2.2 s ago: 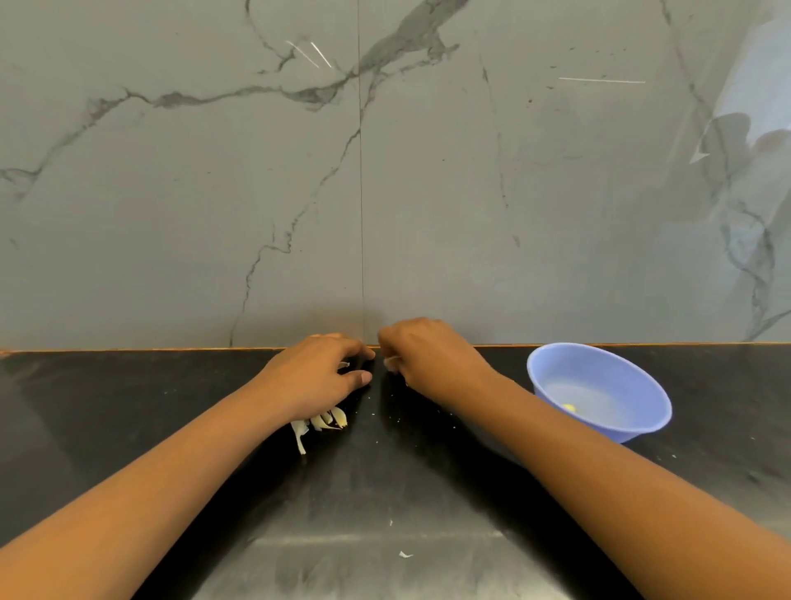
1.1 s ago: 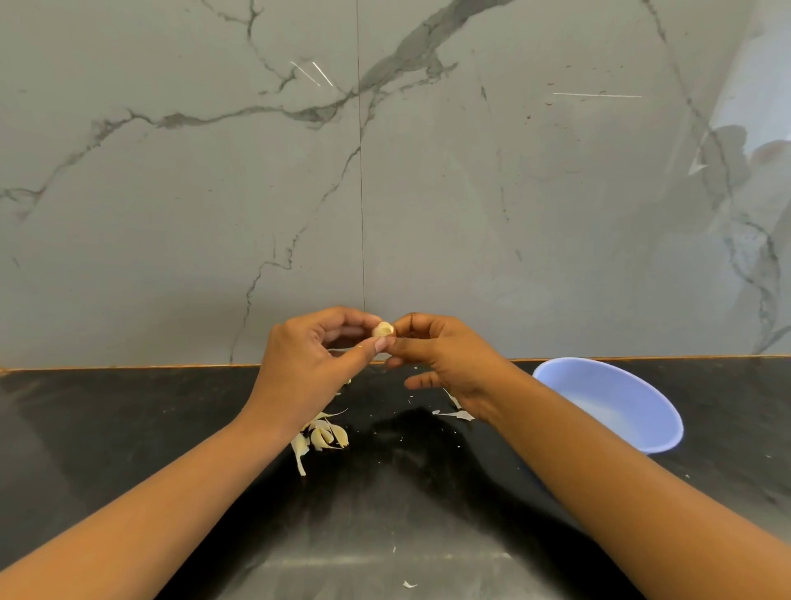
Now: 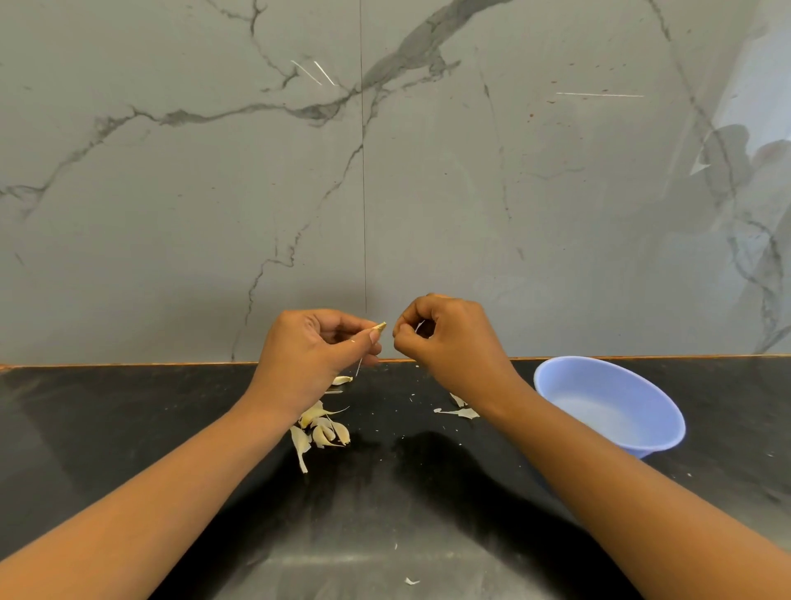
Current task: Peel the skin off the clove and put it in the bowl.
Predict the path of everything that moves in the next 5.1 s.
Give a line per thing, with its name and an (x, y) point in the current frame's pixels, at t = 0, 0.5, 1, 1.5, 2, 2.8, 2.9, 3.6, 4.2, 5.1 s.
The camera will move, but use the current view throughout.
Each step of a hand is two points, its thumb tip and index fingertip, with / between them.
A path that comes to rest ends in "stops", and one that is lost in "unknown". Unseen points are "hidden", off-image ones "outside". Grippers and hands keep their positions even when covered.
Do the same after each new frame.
plump garlic clove: (377, 329) (380, 327) (385, 332) (381, 344) (390, 354) (386, 351) (387, 349) (388, 341) (391, 342) (396, 341)
left hand: (377, 332)/(380, 325) (386, 339)/(378, 322) (384, 337)/(387, 334) (382, 345)/(390, 347) (387, 353)/(390, 357) (390, 352)/(390, 351) (388, 350)/(390, 349) (390, 343)/(393, 341) (390, 344)/(396, 331) (388, 344)/(393, 333)
right hand: (395, 325)/(393, 331) (390, 323)/(387, 328) (386, 329)/(392, 338) (435, 351)/(437, 366) (415, 343)/(413, 344) (388, 346)/(393, 348) (389, 346)/(394, 346) (393, 336)/(393, 337) (398, 336)/(397, 334) (402, 335)/(403, 339)

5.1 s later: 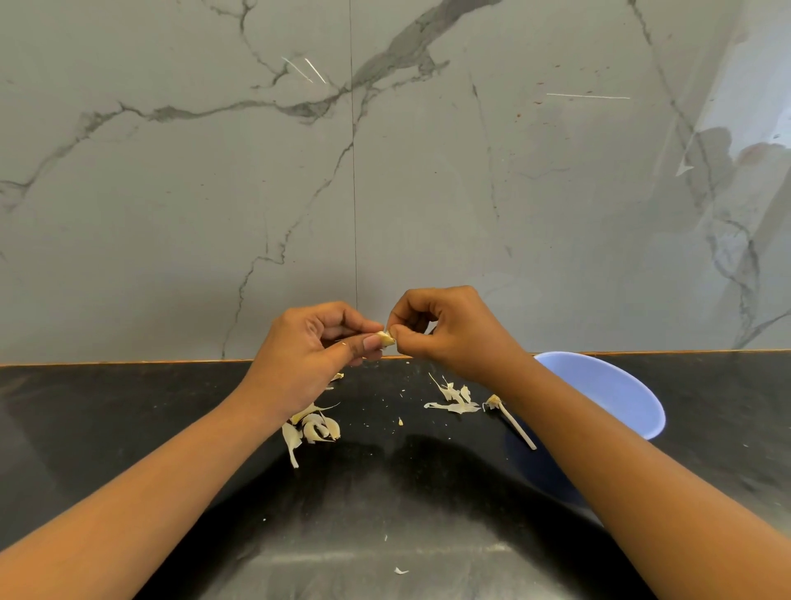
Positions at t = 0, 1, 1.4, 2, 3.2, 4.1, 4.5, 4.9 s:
plump garlic clove: (386, 338) (371, 337) (365, 334) (367, 332) (380, 330) (374, 339) (377, 341) (379, 331)
left hand: (378, 340)/(383, 329) (364, 340)/(374, 327) (358, 334)/(366, 328) (363, 334)/(365, 326) (383, 349)/(378, 326) (376, 348)/(379, 335) (382, 347)/(382, 340) (377, 334)/(376, 330)
right hand: (392, 331)/(393, 335) (434, 372)/(439, 381) (440, 349)/(420, 364) (450, 357)/(434, 379) (392, 329)/(388, 339) (436, 361)/(450, 356) (379, 341)/(379, 333) (385, 329)/(388, 326)

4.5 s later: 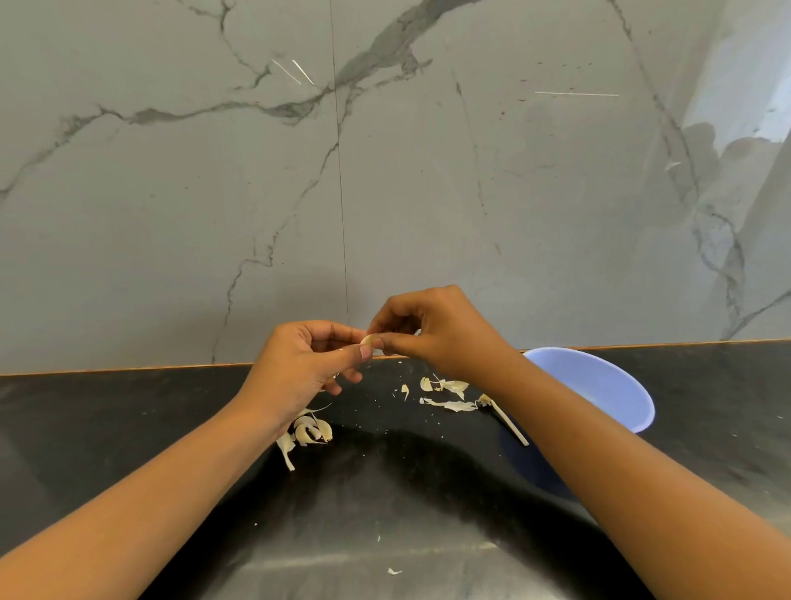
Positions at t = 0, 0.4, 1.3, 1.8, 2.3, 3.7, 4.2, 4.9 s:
left hand: (372, 347)/(372, 340) (367, 334)/(367, 330) (364, 339)/(367, 331) (364, 338)/(369, 331) (363, 339)/(368, 334) (355, 330)/(354, 332) (363, 348)/(366, 351) (368, 347)/(371, 349)

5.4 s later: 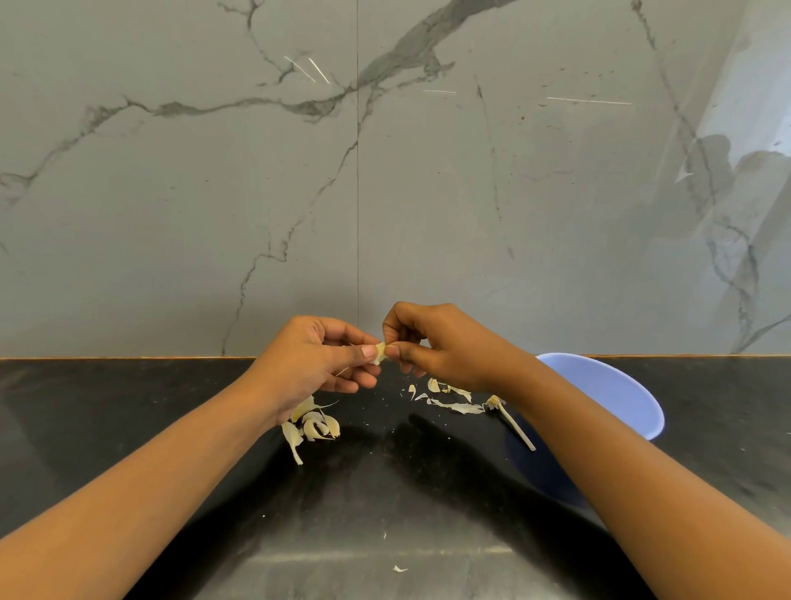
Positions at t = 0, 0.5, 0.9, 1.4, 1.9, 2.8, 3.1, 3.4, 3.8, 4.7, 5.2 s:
plump garlic clove: (379, 351) (375, 342) (373, 335) (362, 319) (386, 315) (383, 316) (370, 306) (373, 315) (381, 316) (378, 322) (374, 330)
left hand: (376, 352)/(381, 350) (369, 339)/(377, 340) (368, 332)/(374, 331) (359, 319)/(363, 315) (376, 324)/(380, 300) (373, 318)/(379, 300) (360, 307)/(370, 301) (363, 316)/(367, 313) (376, 326)/(376, 315) (371, 325)/(373, 319) (370, 329)/(373, 330)
right hand: (386, 348)/(390, 347) (381, 354)/(383, 352) (380, 352)/(382, 354) (448, 365)/(439, 363) (406, 334)/(405, 322) (396, 312)/(395, 314) (392, 319)/(389, 322) (372, 317)/(376, 310) (384, 316)/(385, 310) (379, 324)/(387, 321) (373, 331)/(369, 323)

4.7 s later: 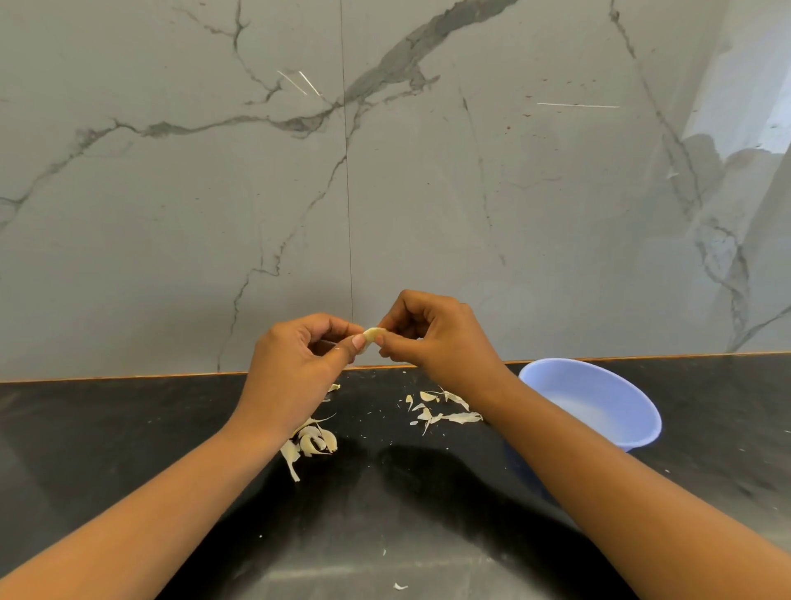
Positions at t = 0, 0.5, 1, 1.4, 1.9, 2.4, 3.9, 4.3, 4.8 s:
plump garlic clove: (372, 334) (367, 342) (368, 352) (365, 349) (403, 355) (408, 357) (372, 346) (399, 334) (392, 333)
left hand: (365, 337)/(367, 331) (364, 341)/(368, 342) (365, 344)/(363, 350) (350, 339)/(357, 346) (371, 363)/(371, 360) (386, 355)/(389, 367) (356, 339)/(363, 346) (369, 350)/(372, 350) (376, 347)/(380, 315)
right hand: (373, 335)/(381, 332) (367, 343)/(363, 335) (366, 346)/(365, 342) (369, 343)/(371, 340) (409, 354)/(408, 352) (414, 355)/(413, 353) (378, 349)/(386, 349) (404, 335)/(405, 333) (401, 332)/(401, 327)

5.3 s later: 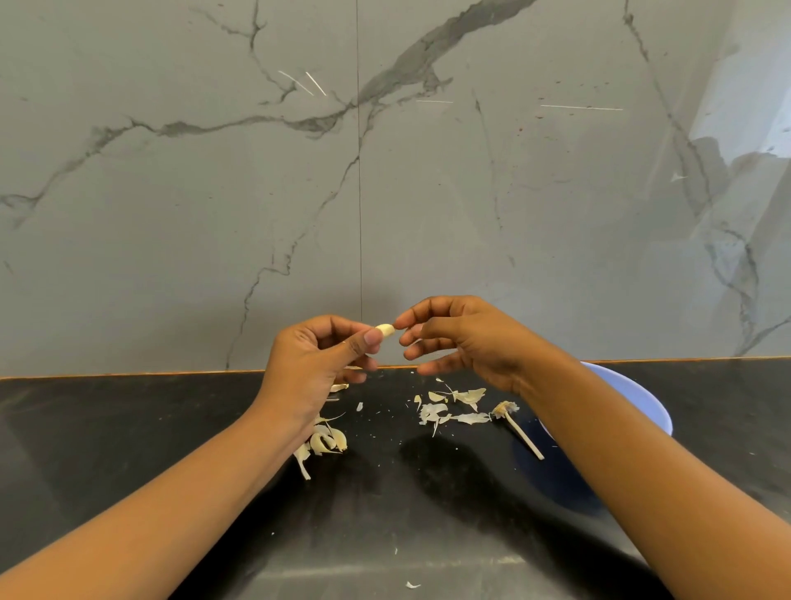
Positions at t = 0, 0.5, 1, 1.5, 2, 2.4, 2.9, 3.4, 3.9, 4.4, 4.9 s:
plump garlic clove: (383, 330) (391, 335) (384, 340) (387, 337) (403, 343) (432, 367) (556, 366) (602, 436) hidden hidden hidden
small slender garlic clove: (339, 387) (339, 387) (339, 387) (339, 387) (339, 387) (339, 387) (339, 387) (339, 387) (339, 387) (346, 393) (383, 362)
left hand: (376, 334)/(377, 332) (375, 333)/(385, 335) (372, 334)/(379, 341) (370, 336)/(378, 336) (350, 329)/(365, 313) (345, 368)/(354, 358) (388, 412)/(410, 407) (363, 368)/(396, 363) (328, 364)/(347, 354) (322, 368)/(332, 356) (385, 364)/(385, 363)
right hand: (410, 331)/(395, 329) (398, 328)/(391, 335) (390, 337)/(386, 342) (410, 330)/(406, 319) (405, 340)/(403, 341) (432, 359)/(426, 360) (556, 361)/(553, 360) (504, 323)/(473, 333) (439, 377)/(408, 392) (353, 382)/(352, 379) (393, 363)/(387, 364)

